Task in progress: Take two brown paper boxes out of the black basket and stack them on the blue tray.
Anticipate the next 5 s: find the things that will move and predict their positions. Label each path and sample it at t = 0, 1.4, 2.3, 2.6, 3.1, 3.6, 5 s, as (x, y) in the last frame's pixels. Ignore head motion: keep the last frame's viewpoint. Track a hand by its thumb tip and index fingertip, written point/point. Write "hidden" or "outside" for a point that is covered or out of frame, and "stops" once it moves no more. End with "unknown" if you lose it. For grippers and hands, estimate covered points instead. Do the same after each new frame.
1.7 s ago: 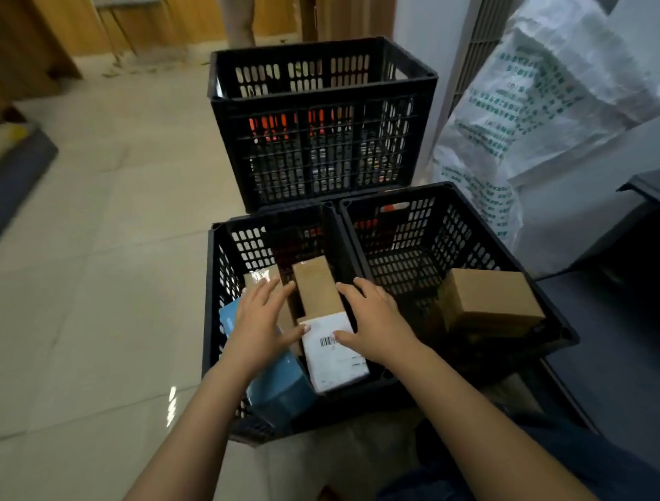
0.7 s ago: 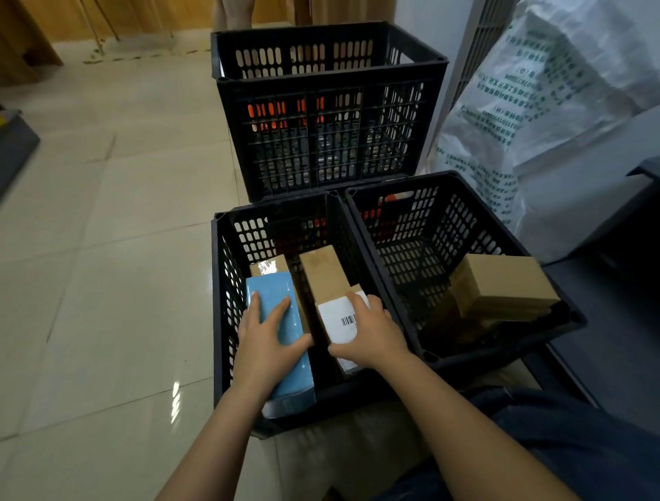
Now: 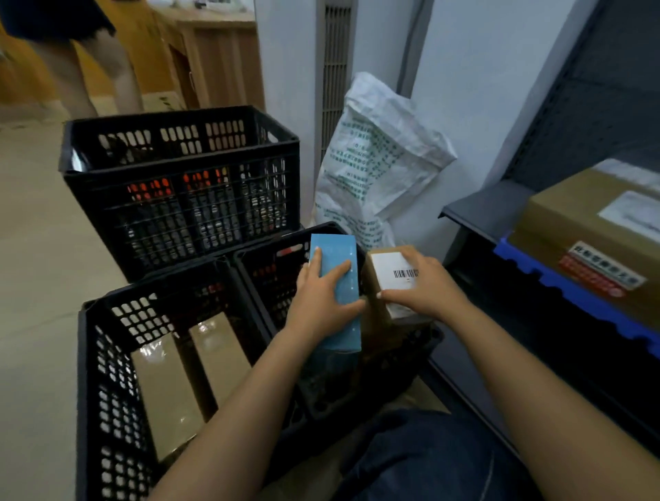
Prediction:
blue packaging box: (335, 300) (361, 299) (376, 242) stops
plain brown cardboard box: (223, 358) (223, 358) (223, 358) (218, 360) (219, 356) (170, 300) (571, 152)
left hand: (364, 300)/(348, 257) (358, 280)/(342, 257) (175, 389)/(159, 361) (195, 402)/(177, 378) (198, 399)/(177, 375) (162, 350)/(135, 304) (469, 241)/(581, 151)
right hand: (376, 295)/(396, 252) (398, 282)/(410, 262) (205, 386)/(219, 345) (212, 406)/(229, 359) (215, 407)/(238, 346) (175, 362)/(197, 292) (624, 318)/outside

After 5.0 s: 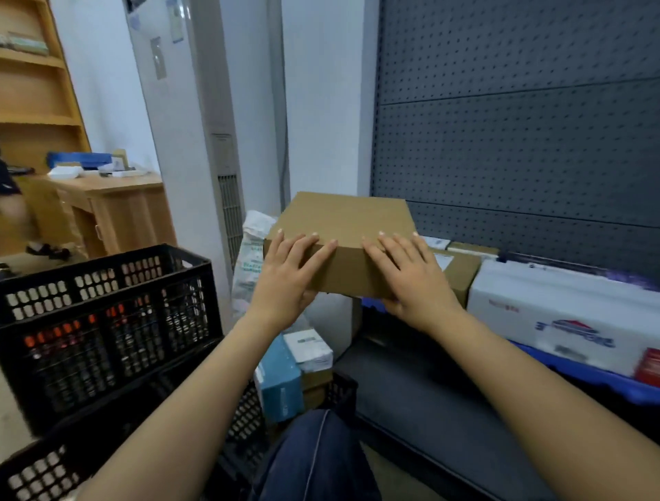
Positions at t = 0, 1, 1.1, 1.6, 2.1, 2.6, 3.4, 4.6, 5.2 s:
plain brown cardboard box: (342, 240) (433, 242) (433, 243) (432, 244) (437, 245) (438, 246) (438, 247) (410, 240) (410, 240)
left hand: (310, 290)/(329, 240) (403, 263)/(418, 223) (402, 264)/(417, 226) (417, 250)/(419, 226) (415, 247)/(420, 224) (416, 246)/(423, 225) (416, 247)/(422, 221) (131, 440)/(116, 409) outside
right hand: (387, 307)/(370, 243) (453, 271)/(444, 227) (452, 273)/(445, 230) (447, 259)/(441, 228) (449, 262)/(444, 230) (452, 259)/(447, 228) (451, 258)/(445, 226) (194, 404)/(187, 370) outside/(135, 486)

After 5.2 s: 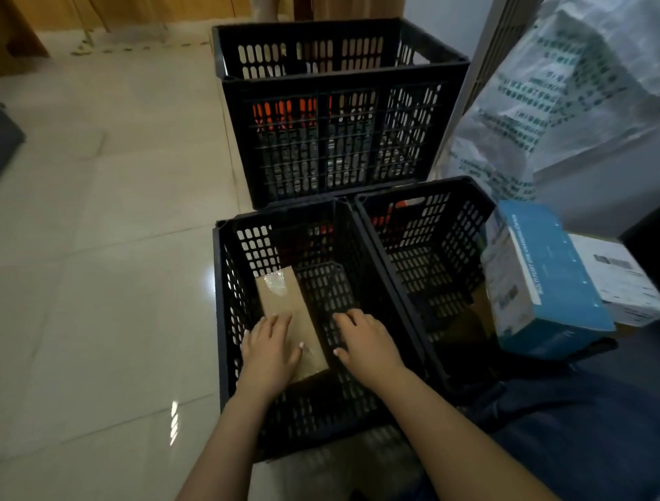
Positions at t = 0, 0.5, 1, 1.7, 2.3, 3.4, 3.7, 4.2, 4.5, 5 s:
brown cardboard box with shipping label: (292, 322) (289, 321) (303, 314) (312, 265) (424, 166) hidden hidden hidden hidden hidden
left hand: (302, 339)/(288, 307) (320, 344)/(283, 317) (322, 364)/(283, 306) (304, 361)/(309, 266) (375, 297)/(431, 182) unknown
right hand: (332, 345)/(332, 311) (341, 355)/(337, 321) (347, 349)/(341, 309) (365, 269)/(338, 224) (532, 263)/(557, 172) unknown

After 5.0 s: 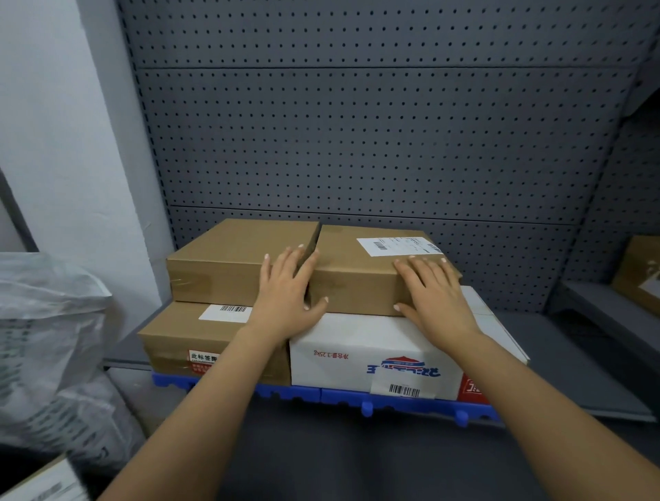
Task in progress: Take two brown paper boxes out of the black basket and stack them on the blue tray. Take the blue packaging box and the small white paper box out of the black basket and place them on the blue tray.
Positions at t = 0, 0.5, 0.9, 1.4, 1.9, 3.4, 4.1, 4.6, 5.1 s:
left hand: (325, 294)/(315, 248) (311, 294)/(308, 250) (307, 292)/(307, 251) (308, 291)/(307, 254) (300, 293)/(307, 254) (300, 300)/(311, 251) (116, 439)/(108, 366) outside outside
right hand: (399, 306)/(400, 263) (384, 298)/(388, 259) (381, 296)/(392, 256) (390, 295)/(407, 256) (386, 295)/(406, 258) (368, 301)/(374, 254) (179, 400)/(180, 337) outside outside

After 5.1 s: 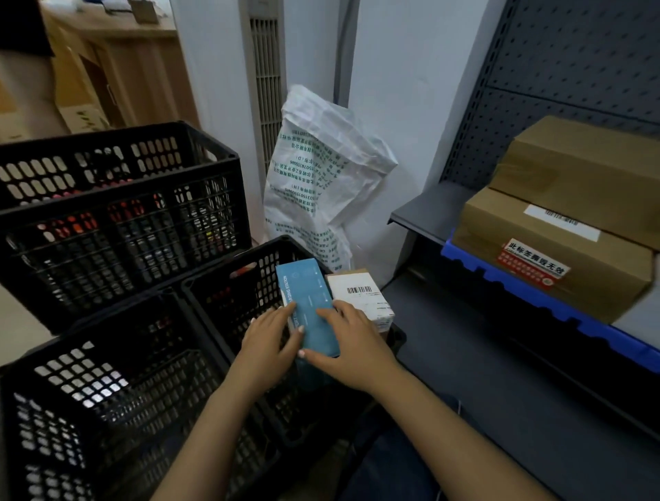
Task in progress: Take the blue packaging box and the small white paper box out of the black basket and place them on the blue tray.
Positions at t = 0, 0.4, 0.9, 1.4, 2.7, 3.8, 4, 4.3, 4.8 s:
blue packaging box: (308, 312) (308, 312) (316, 310) (307, 310) (391, 255) (428, 235) (428, 237) (425, 239) (426, 242)
small white-topped paper box: (360, 297) (360, 297) (358, 295) (357, 302) (475, 240) (524, 190) (520, 186) (520, 186) (527, 188)
left hand: (302, 324)/(293, 296) (300, 320)/(292, 295) (352, 327)/(299, 294) (329, 333)/(287, 291) (417, 297)/(366, 231) (453, 275)/(405, 212) (452, 277)/(408, 213) (449, 279)/(403, 216) (448, 282)/(402, 219)
right hand: (300, 348)/(318, 307) (318, 357)/(331, 304) (355, 354)/(352, 305) (345, 325)/(353, 292) (473, 270)/(496, 218) (540, 204)/(548, 160) (535, 201)/(540, 158) (537, 198)/(540, 156) (544, 201)/(548, 159)

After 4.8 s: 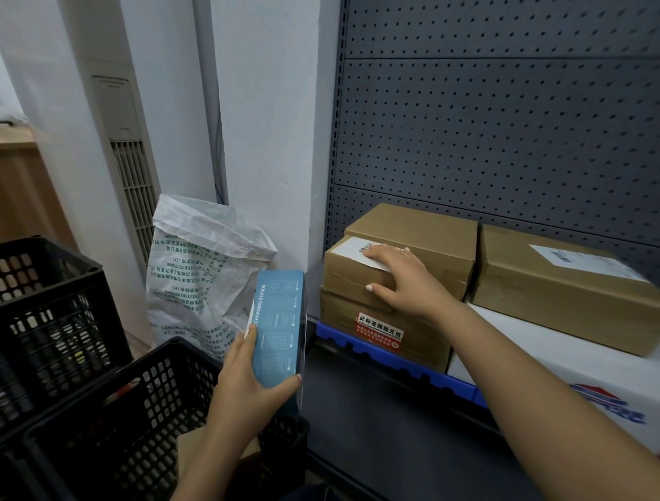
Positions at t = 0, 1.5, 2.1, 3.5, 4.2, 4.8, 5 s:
blue packaging box: (278, 337) (282, 340) (284, 341) (262, 346) (508, 388) (505, 311) (500, 307)
left hand: (298, 375)/(251, 319) (303, 380)/(256, 324) (304, 380)/(259, 324) (290, 421)/(232, 318) (486, 470)/(523, 333) (478, 317)/(495, 286) (474, 309)/(485, 274)
right hand: (366, 283)/(362, 249) (367, 278)/(380, 236) (367, 280)/(380, 236) (329, 341)/(299, 269) (535, 410)/(526, 297) (522, 337)/(538, 278) (517, 329)/(534, 289)

